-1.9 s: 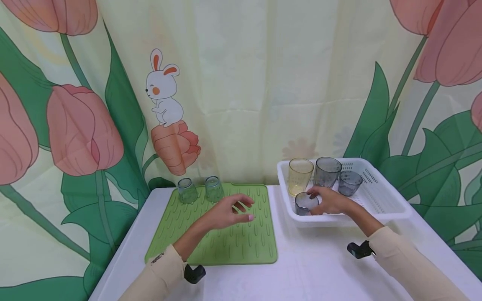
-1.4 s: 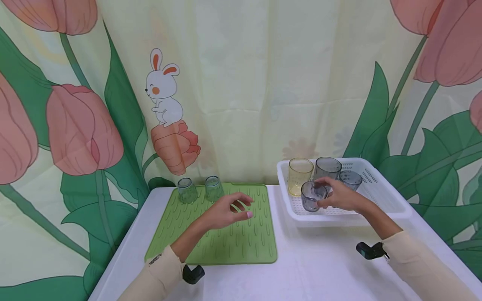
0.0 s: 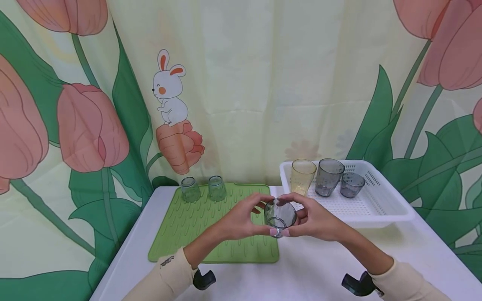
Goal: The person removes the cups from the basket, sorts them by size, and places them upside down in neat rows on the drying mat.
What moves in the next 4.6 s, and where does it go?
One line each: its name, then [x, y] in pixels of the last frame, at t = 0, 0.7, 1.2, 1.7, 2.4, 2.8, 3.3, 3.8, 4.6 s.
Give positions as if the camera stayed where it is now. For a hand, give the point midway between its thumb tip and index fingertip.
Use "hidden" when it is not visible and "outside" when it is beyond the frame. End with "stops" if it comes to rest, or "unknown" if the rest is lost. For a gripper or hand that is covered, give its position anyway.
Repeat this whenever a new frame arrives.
small gray translucent cup: [280, 217] [276, 217] [275, 219] [274, 219] [273, 222] [269, 221] [259, 217] [255, 200] [245, 188]
left hand: [279, 216] [276, 214] [275, 215] [269, 215] [268, 221] [263, 222] [249, 221] [215, 234] [180, 245]
right hand: [284, 218] [280, 226] [273, 233] [283, 230] [285, 227] [282, 220] [269, 213] [262, 195] [247, 182]

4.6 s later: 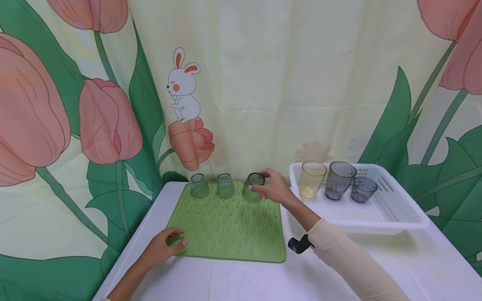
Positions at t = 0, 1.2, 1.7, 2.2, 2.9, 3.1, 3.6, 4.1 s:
left hand: [188, 239] [177, 246] stops

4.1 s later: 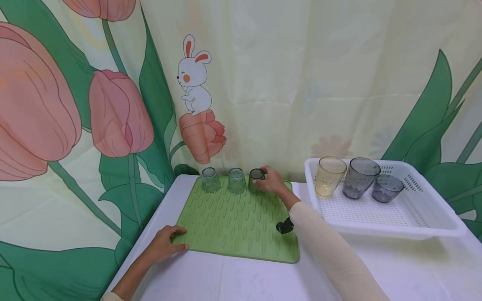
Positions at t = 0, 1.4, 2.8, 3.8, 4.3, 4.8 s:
left hand: [188, 241] [195, 235] [255, 211] [265, 208] stops
right hand: [259, 175] [268, 189] [362, 193] [394, 180] [397, 183] [399, 183]

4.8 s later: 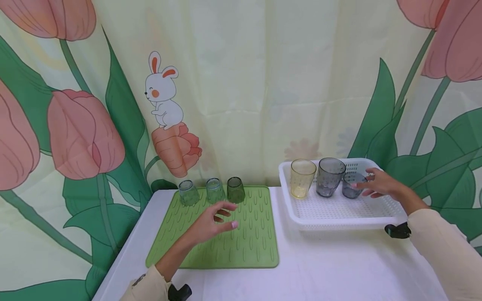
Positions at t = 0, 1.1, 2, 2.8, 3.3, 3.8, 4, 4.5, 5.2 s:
small gray translucent cup: [352, 186] [351, 191] [351, 187] [311, 210] [291, 224] [284, 225] [284, 225] [278, 227] [276, 235]
left hand: [239, 217] [241, 220] [254, 213] [286, 214] [293, 224] [286, 221] [286, 221] [278, 219] [270, 227]
right hand: [364, 178] [359, 188] [356, 184] [317, 208] [297, 224] [293, 230] [286, 238] stops

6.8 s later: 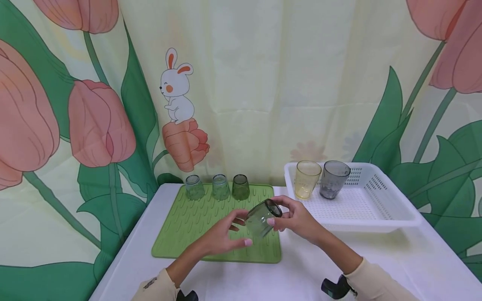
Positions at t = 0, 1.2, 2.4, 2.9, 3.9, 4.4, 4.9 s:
small gray translucent cup: [264, 217] [264, 189] stops
left hand: [253, 226] [210, 240] [187, 244] [185, 245] [186, 247] [189, 243] [203, 231]
right hand: [271, 213] [266, 184] [264, 181] [263, 180] [264, 178] [270, 180] [282, 190]

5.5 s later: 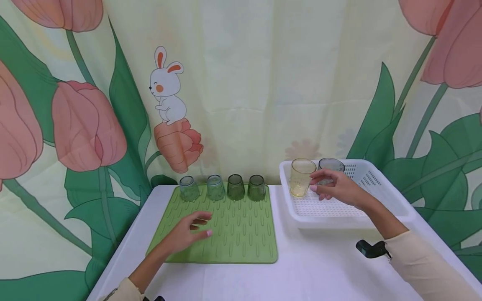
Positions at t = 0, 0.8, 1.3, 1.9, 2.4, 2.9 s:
large gray translucent cup: [330, 173] [330, 173] [330, 173] [329, 178] [328, 179] [331, 184]
left hand: [214, 225] [228, 219] [242, 213] [253, 211] [262, 211] [264, 210]
right hand: [314, 184] [340, 163] [338, 168] [338, 172] [336, 174] [336, 178]

